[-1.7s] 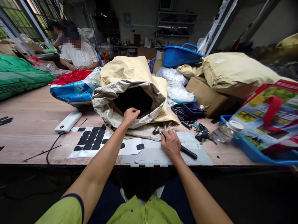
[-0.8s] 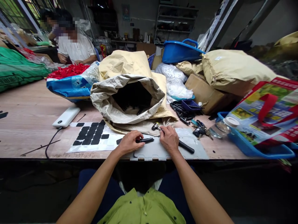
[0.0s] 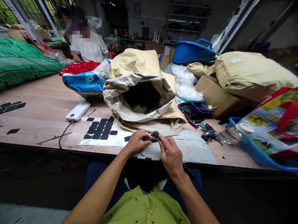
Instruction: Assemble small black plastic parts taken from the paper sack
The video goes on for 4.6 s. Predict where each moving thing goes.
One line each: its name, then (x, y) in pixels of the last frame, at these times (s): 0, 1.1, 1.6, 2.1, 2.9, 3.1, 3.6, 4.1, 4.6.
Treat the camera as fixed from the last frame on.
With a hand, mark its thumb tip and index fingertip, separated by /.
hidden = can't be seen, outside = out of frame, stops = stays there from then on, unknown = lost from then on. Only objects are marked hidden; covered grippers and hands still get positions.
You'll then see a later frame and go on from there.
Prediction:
small hammer with black handle: (173, 155) (181, 141) (181, 141) (181, 141) (181, 141) (181, 140) (181, 141) (181, 143) (172, 154)
small black plastic part: hidden hidden hidden hidden hidden hidden (152, 130) (148, 138) (148, 137)
right hand: (160, 143)/(157, 135) (169, 132)/(167, 128) (169, 132)/(167, 129) (169, 132)/(168, 129) (169, 132)/(168, 129) (169, 132)/(168, 129) (169, 132)/(168, 130) (169, 131)/(167, 129) (159, 141)/(156, 133)

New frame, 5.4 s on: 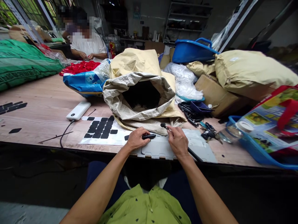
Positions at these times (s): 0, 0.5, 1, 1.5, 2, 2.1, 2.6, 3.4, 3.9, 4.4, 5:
small hammer with black handle: (181, 143) (181, 142) (180, 142) (181, 142) (180, 142) (181, 142) (181, 142) (181, 142) (179, 147) (173, 154) (180, 148)
small black plastic part: (149, 136) (149, 137) (148, 136) (157, 181) hidden hidden hidden hidden hidden hidden hidden
left hand: (148, 139)/(150, 135) (148, 140)/(149, 135) (149, 139)/(149, 135) (158, 185)/(157, 180) (148, 163)/(144, 170) (149, 166)/(146, 170) (152, 102)/(152, 104) (151, 138)/(151, 135) (150, 140)/(150, 136) stops
right hand: (170, 130)/(167, 126) (168, 132)/(167, 128) (168, 132)/(167, 128) (168, 132)/(167, 128) (168, 132)/(167, 128) (168, 132)/(167, 128) (168, 132)/(167, 128) (168, 132)/(167, 128) (167, 133)/(165, 129) (160, 140)/(156, 133) (167, 134)/(165, 128)

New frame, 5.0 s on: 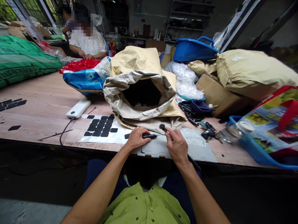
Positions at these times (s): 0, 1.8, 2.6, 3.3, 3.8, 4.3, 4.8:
small hammer with black handle: (180, 147) (183, 141) (183, 141) (183, 141) (180, 143) (170, 149) (176, 149)
left hand: (149, 139)/(150, 135) (153, 170)/(152, 168) (151, 103)/(148, 102) (150, 137)/(149, 133) (151, 138)/(150, 134) (151, 137)/(148, 136) (150, 137)/(150, 134)
right hand: (167, 133)/(165, 127) (170, 131)/(169, 127) (170, 131)/(169, 128) (170, 131)/(169, 127) (169, 130)/(167, 126) (157, 137)/(153, 131) (163, 136)/(161, 130)

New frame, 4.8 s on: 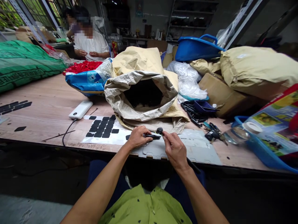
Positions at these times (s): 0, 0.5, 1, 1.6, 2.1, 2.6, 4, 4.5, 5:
small hammer with black handle: (178, 151) (184, 142) (184, 143) (183, 143) (184, 143) (185, 143) (177, 152) (176, 152) (184, 143)
left hand: (152, 139)/(152, 135) (151, 140)/(151, 137) (154, 141)/(151, 137) (152, 166)/(147, 172) (154, 188)/(153, 183) (132, 100)/(130, 99) (152, 138)/(153, 135) stops
right hand: (165, 137)/(162, 131) (170, 132)/(169, 129) (170, 132)/(169, 129) (170, 132)/(169, 129) (171, 132)/(170, 129) (171, 132)/(170, 128) (164, 137)/(160, 133) (163, 138)/(160, 133) (172, 130)/(169, 127)

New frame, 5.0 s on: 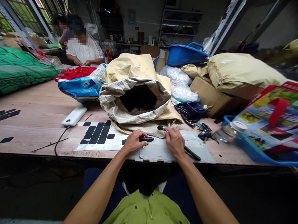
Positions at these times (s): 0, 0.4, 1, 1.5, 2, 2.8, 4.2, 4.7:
small hammer with black handle: (179, 143) (180, 142) (179, 141) (180, 142) (181, 142) (180, 142) (172, 153) (180, 142)
small black plastic part: (146, 139) (147, 140) (154, 158) hidden hidden hidden hidden hidden
small black plastic part: hidden hidden hidden hidden hidden (131, 106) (148, 137) (148, 138)
left hand: (147, 142)/(148, 137) (148, 144)/(147, 139) (154, 161)/(157, 157) (149, 172)/(148, 166) (151, 137)/(153, 136) (135, 109)/(132, 107) (148, 140)/(149, 137) (147, 142)/(149, 137)
right hand: (167, 132)/(164, 129) (167, 132)/(166, 129) (167, 132)/(166, 130) (168, 132)/(166, 129) (167, 132)/(166, 129) (167, 132)/(166, 130) (159, 140)/(156, 134) (168, 132)/(165, 128)

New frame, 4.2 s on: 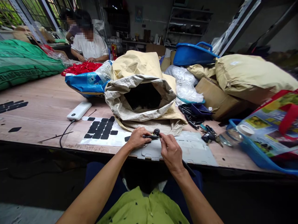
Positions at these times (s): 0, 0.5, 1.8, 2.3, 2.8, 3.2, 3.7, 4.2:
small hammer with black handle: (175, 154) (182, 143) (183, 143) (183, 143) (183, 142) (182, 142) (183, 143) (178, 149)
small black plastic part: hidden hidden hidden hidden hidden (153, 130) (152, 137) (152, 136)
right hand: (162, 140)/(159, 133) (171, 132)/(168, 128) (170, 133)/(169, 130) (170, 133)/(169, 130) (171, 133)/(169, 130) (170, 133)/(169, 130) (170, 133)/(169, 130) (167, 134)/(163, 130)

